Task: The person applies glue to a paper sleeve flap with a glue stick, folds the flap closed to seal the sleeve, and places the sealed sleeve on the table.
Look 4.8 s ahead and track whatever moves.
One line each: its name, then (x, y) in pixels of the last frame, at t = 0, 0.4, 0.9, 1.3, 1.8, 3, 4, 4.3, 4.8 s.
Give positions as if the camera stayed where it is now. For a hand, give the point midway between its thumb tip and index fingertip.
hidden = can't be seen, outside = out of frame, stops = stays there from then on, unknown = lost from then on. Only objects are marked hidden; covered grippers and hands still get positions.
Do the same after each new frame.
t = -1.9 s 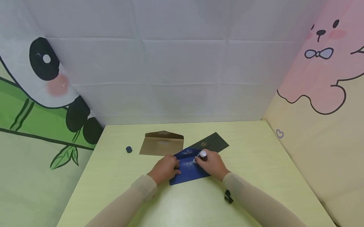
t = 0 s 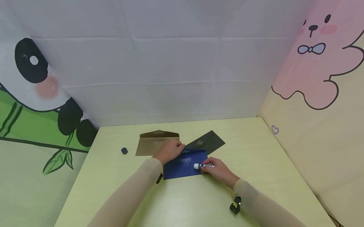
left hand: (177, 149) (180, 154) (183, 159) (182, 161) (179, 161) (173, 162) (175, 161) (179, 159) (179, 160)

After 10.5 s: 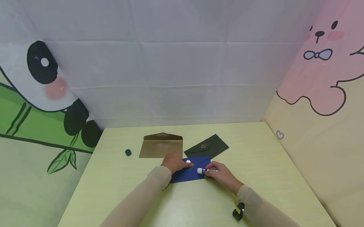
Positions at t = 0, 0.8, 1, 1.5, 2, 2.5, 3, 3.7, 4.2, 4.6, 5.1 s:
blue envelope: (189, 170) (189, 169) (189, 169) (189, 169) (188, 169) (189, 170) (189, 170) (194, 165) (195, 160) (201, 155) (195, 152)
gold-brown envelope: (162, 146) (162, 146) (162, 146) (162, 146) (162, 146) (162, 146) (163, 146) (164, 147) (166, 147) (174, 165) (188, 175)
glue stick: (207, 171) (207, 171) (207, 171) (207, 171) (207, 170) (207, 171) (208, 170) (211, 165) (212, 160) (213, 157) (212, 153)
dark green envelope: (208, 147) (208, 147) (208, 147) (208, 147) (208, 147) (208, 147) (208, 147) (212, 146) (213, 145) (214, 142) (213, 140)
left hand: (182, 163) (179, 165) (178, 165) (175, 165) (174, 164) (170, 157) (151, 142) (145, 147) (143, 141) (154, 155) (168, 165)
right hand: (200, 171) (200, 171) (200, 171) (200, 171) (200, 171) (200, 171) (200, 170) (204, 166) (204, 161) (206, 157) (205, 153)

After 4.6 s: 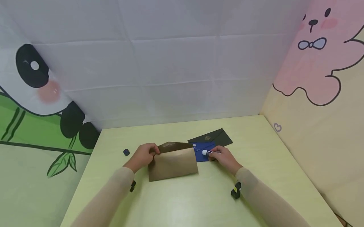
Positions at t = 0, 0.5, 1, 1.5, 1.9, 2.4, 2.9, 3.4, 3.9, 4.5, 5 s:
gold-brown envelope: (172, 162) (187, 172) (187, 170) stops
glue stick: (211, 153) (210, 149) (210, 149) (210, 148) (195, 153) (185, 159) (184, 160) (189, 158) (193, 158) (196, 157) (196, 154)
left hand: (152, 153) (167, 163) (170, 163) (172, 165) stops
right hand: (204, 153) (203, 150) (203, 150) (203, 148) (186, 154) (176, 158) (177, 159) (182, 162) (186, 162) (190, 161) (189, 156)

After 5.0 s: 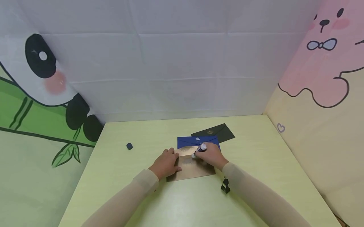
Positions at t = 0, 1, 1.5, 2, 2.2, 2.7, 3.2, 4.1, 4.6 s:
glue stick: (199, 151) (187, 156) (192, 156) (194, 155) (195, 155) (198, 154) (200, 151) (186, 155) (185, 156)
right hand: (192, 153) (179, 154) (184, 159) (187, 159) (188, 159) (190, 158) (192, 153) (178, 157) (178, 159)

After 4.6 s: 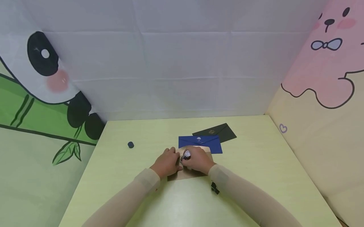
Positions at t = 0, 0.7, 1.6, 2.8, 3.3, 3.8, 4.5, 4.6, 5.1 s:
glue stick: (185, 156) (190, 155) (196, 155) (206, 160) (206, 172) (205, 172) (202, 168) stops
left hand: (175, 164) (175, 162) (176, 162) (176, 162) (176, 162) (176, 150) (182, 145) (182, 147) (185, 154)
right hand: (178, 159) (182, 158) (189, 159) (198, 161) (198, 173) (197, 173) (194, 169) stops

